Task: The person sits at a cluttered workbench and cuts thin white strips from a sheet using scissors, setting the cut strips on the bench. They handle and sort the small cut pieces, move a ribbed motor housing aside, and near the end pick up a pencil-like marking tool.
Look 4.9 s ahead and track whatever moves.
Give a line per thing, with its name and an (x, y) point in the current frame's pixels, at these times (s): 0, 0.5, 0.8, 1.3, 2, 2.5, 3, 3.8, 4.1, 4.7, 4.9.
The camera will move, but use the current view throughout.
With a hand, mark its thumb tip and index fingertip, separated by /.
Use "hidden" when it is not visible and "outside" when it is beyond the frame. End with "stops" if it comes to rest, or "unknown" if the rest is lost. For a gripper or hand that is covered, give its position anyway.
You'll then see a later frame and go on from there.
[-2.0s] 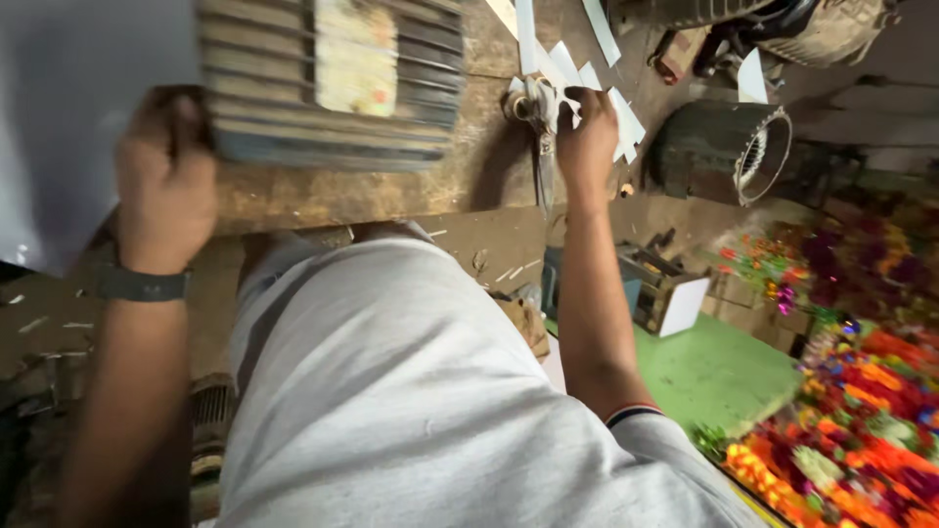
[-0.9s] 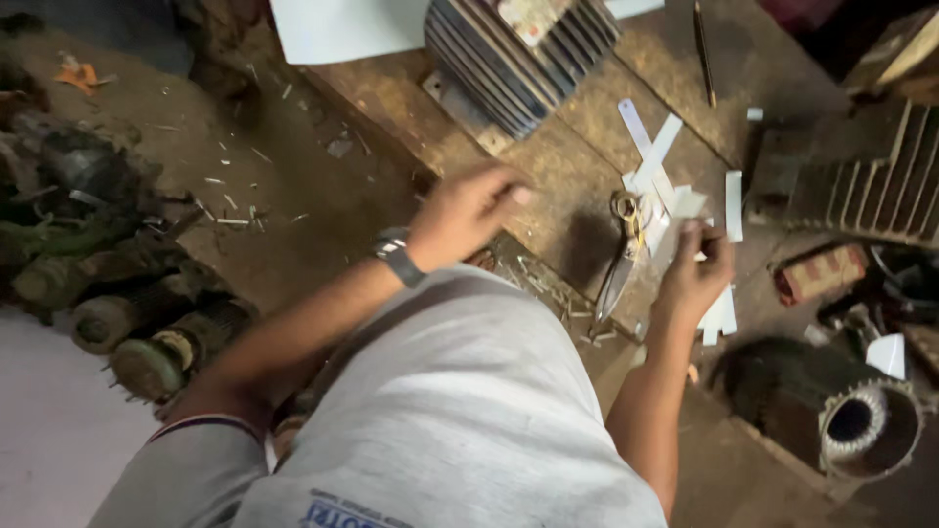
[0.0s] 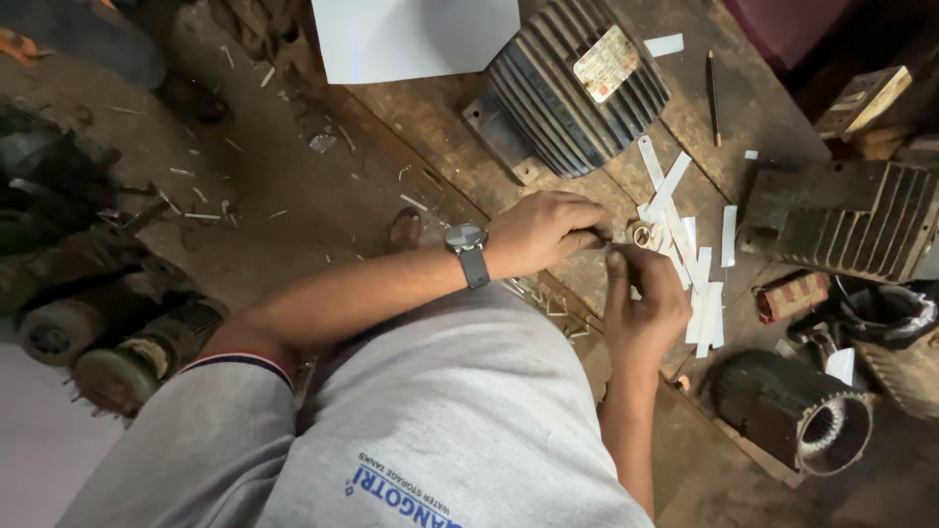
brass-handled scissors: (643, 239) (643, 239) (643, 239) (643, 239) (643, 239) (643, 239) (643, 239) (643, 239) (643, 239) (632, 270) (606, 270)
thin white strip: (609, 242) (595, 257) (609, 262) (611, 269) (605, 269) (592, 268) (585, 267) (597, 281) (592, 277) (581, 225) (581, 225)
left hand: (596, 243)/(606, 228) (589, 255)/(598, 248) (602, 257)/(611, 238) (608, 266)/(609, 249) (599, 270)/(610, 253) (576, 265)/(593, 253) (581, 261)/(593, 249) (594, 273)/(593, 255) (589, 274)/(593, 266) (568, 267)/(589, 255) (572, 271)/(591, 257)
right hand: (620, 253)/(626, 252) (598, 270)/(608, 271) (620, 271)/(628, 268) (609, 279)/(618, 273) (615, 277)/(624, 278) (616, 274)/(628, 270) (589, 277)/(599, 279) (597, 290)/(607, 287) (591, 293)/(600, 293) (621, 266)/(635, 261) (610, 265)/(624, 254)

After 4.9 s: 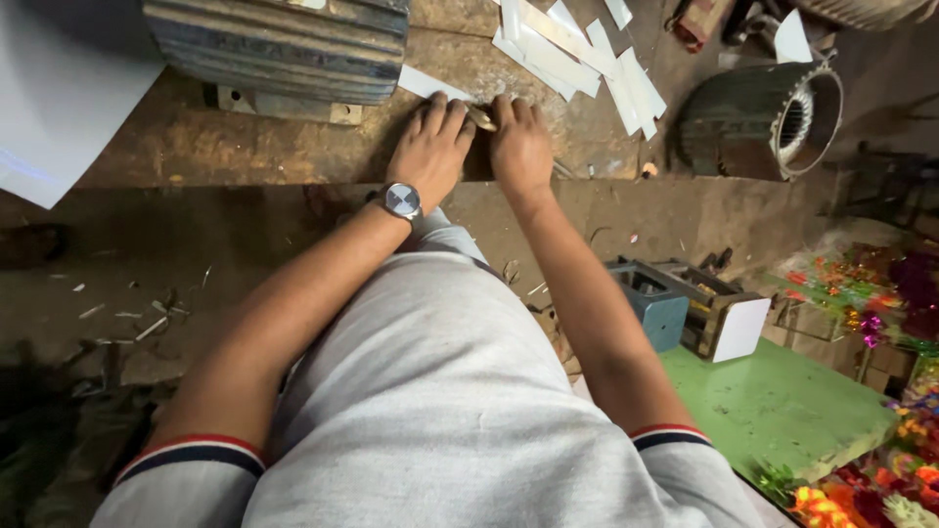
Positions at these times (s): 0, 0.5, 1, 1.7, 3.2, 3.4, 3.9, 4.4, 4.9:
brass-handled scissors: (487, 123) (503, 118) (534, 119) (560, 145) (508, 99) (523, 83) (538, 143) stops
thin white strip: (434, 88) (457, 89) (479, 98) (516, 113) (430, 92) (414, 92) (460, 111) (417, 108) hidden
left hand: (461, 144)/(468, 114) (472, 148)/(474, 128) (496, 124)/(505, 111) (508, 109)/(499, 95) (462, 148)/(465, 134) (464, 133)/(475, 123) (443, 94)/(444, 74) (382, 135)/(366, 121) (315, 222)/(287, 209)
right hand: (490, 110)/(495, 87) (499, 124)/(500, 97) (517, 103)/(512, 102) (528, 123)/(528, 114) (489, 95)/(501, 81) (507, 99)/(524, 77) (452, 128)/(459, 83) (418, 121)/(421, 87) (318, 62)/(320, 50)

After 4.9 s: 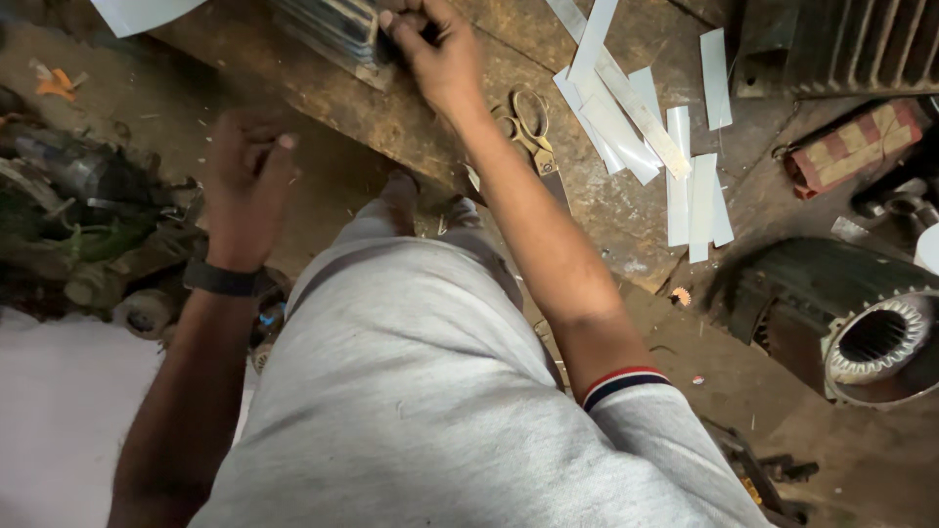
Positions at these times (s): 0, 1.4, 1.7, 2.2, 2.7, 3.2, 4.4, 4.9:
ribbed blue-grey motor housing: (340, 29) outside outside outside outside outside outside outside
left hand: (290, 144)/(275, 122) outside outside outside outside outside outside outside
right hand: (383, 19)/(391, 10) (409, 21)/(419, 11) (408, 5)/(417, 11) outside (409, 4)/outside (403, 71)/(427, 31) outside (510, 95)/(526, 81)

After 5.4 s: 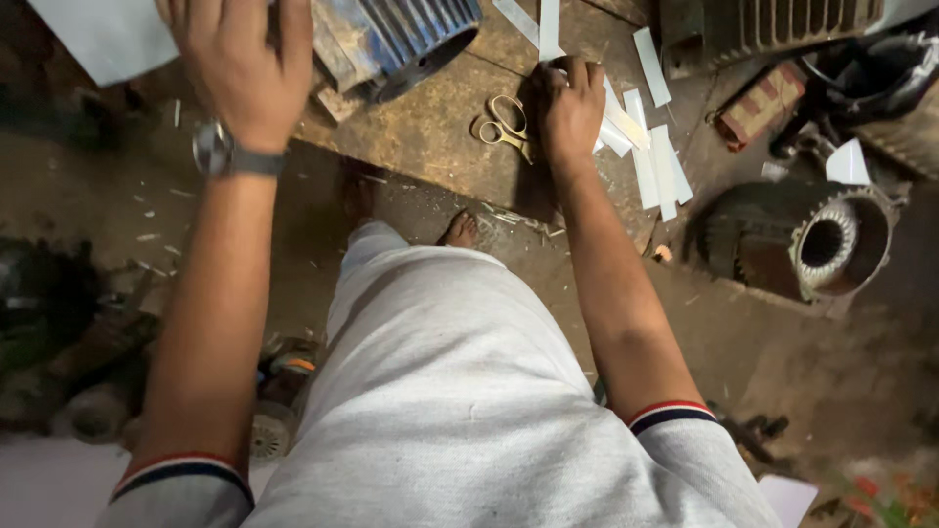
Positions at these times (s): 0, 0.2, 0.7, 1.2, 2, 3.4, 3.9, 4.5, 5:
ribbed blue-grey motor housing: (389, 41) (363, 57) stops
brass-handled scissors: (521, 144) (521, 144) (521, 144) (521, 144) (521, 144) (521, 144) (521, 144) (521, 144) (499, 165)
thin white strip: (565, 85) (560, 74) (500, 173) (478, 155) (465, 180) (460, 208) (469, 220) (448, 124) (469, 126)
left hand: (296, 30)/(288, 13) (359, 129)/(344, 124) (490, 167)/(486, 150) (480, 152)/(481, 138) (463, 184)/(462, 165) (473, 193)/(479, 177) (484, 200)/(484, 184) (510, 156)/(509, 148) (479, 187)/(496, 162)
right hand: (553, 81)/(544, 65) (594, 56)/(585, 38) (512, 158)/(519, 150) (496, 166)/(505, 163) (490, 191)/(495, 185) (494, 196)/(506, 201) (508, 212)/(516, 203) (535, 135)/(557, 102) (510, 169)/(519, 149)

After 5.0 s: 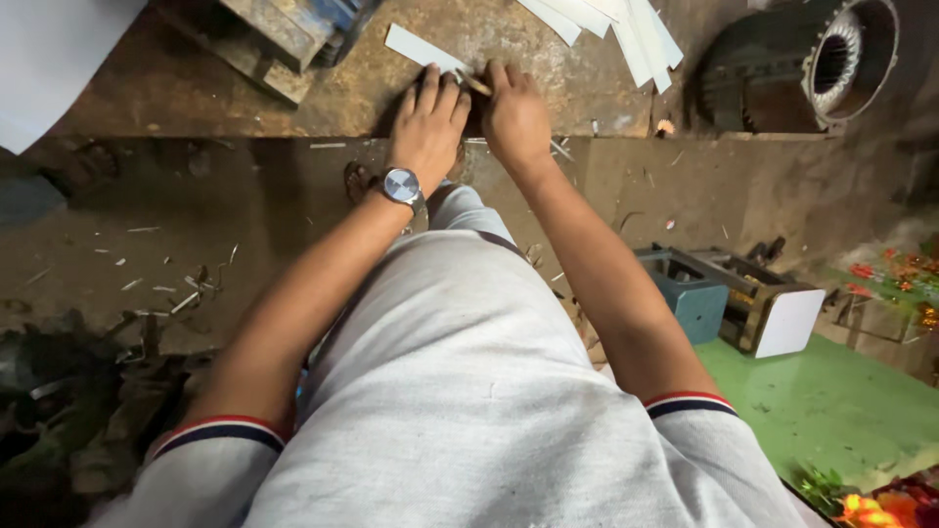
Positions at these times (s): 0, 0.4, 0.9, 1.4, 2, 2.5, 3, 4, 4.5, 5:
brass-handled scissors: (484, 89) (488, 79) (523, 71) (568, 116) (509, 81) (494, 115) (524, 52) (532, 75) stops
thin white strip: (425, 53) (425, 56) (404, 71) (509, 91) (423, 66) (432, 75) hidden hidden hidden hidden
left hand: (456, 118)/(465, 84) (456, 126)/(466, 84) (467, 97)/(482, 86) (500, 109)/(484, 84) (477, 102)/(476, 93) (462, 133)/(466, 113) (469, 77)/(473, 65) (281, 148)/(241, 123) (260, 123)/(221, 99) (224, 100)/(179, 65)
right hand: (482, 87)/(486, 61) (479, 87)/(488, 60) (499, 62)/(508, 68) (512, 98)/(520, 91) (502, 83)/(515, 68) (500, 104)/(498, 85) (514, 69)/(538, 30) (349, 9)/outside (340, 7)/outside (346, 29)/(359, 6)

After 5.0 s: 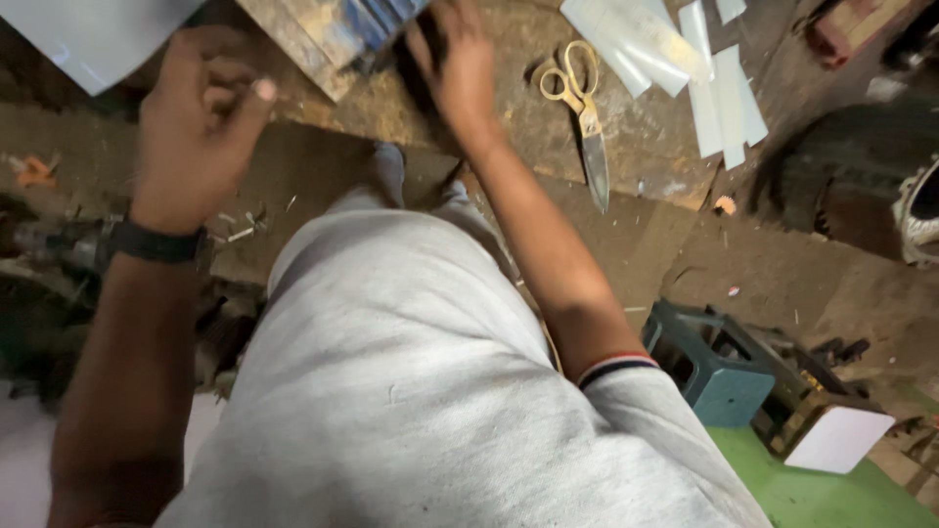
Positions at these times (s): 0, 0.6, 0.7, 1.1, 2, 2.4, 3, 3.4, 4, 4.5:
ribbed blue-grey motor housing: (335, 32) (361, 23) (363, 14) outside outside outside (343, 12) stops
thin white strip: hidden hidden hidden hidden hidden hidden (686, 91) (637, 142) (560, 188) (543, 202)
right hand: (415, 32)/(432, 12) (412, 25)/outside (423, 27)/outside outside outside (552, 70)/(559, 55) (651, 117)/(663, 87) (637, 211)/(647, 173) (563, 188)/(587, 178) (549, 233)/(559, 211)

